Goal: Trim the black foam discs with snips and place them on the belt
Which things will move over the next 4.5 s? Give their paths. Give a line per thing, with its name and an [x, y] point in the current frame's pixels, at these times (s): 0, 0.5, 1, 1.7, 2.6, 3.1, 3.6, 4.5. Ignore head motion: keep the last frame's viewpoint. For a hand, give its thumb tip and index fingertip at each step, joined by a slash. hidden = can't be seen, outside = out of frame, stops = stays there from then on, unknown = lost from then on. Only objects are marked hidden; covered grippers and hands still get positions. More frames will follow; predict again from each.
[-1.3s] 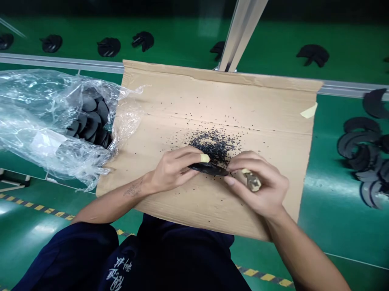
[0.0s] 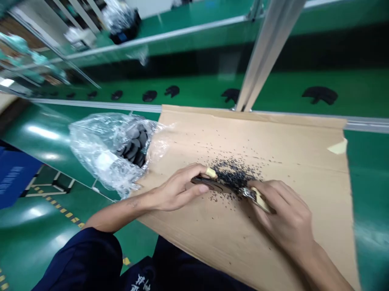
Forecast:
yellow-handled snips: [254, 196] [252, 193] [265, 186] [256, 203] [263, 193] [260, 195] [262, 196] [257, 210]
black foam disc: [208, 184] [198, 95] [186, 97] stops
notched black foam piece: [173, 91] [173, 91] [171, 91] [228, 196] [233, 194] [235, 202] stops
rounded black foam piece: hidden hidden hidden hidden [166, 164] [222, 191] [220, 188] [218, 197]
left hand: [207, 185]/[217, 177] [196, 99]/[200, 92] [181, 90]/[177, 83] [163, 147]/[166, 153] [167, 165]/[167, 149] [224, 189]/[232, 174] [225, 187]/[230, 170] [230, 203]/[230, 188]
right hand: [248, 189]/[243, 185] [256, 188]/[246, 178] [271, 184]/[260, 176] [236, 195]/[236, 191] [242, 187]/[246, 189] [239, 191]/[244, 190] [239, 191]/[243, 189] [233, 200]/[237, 198]

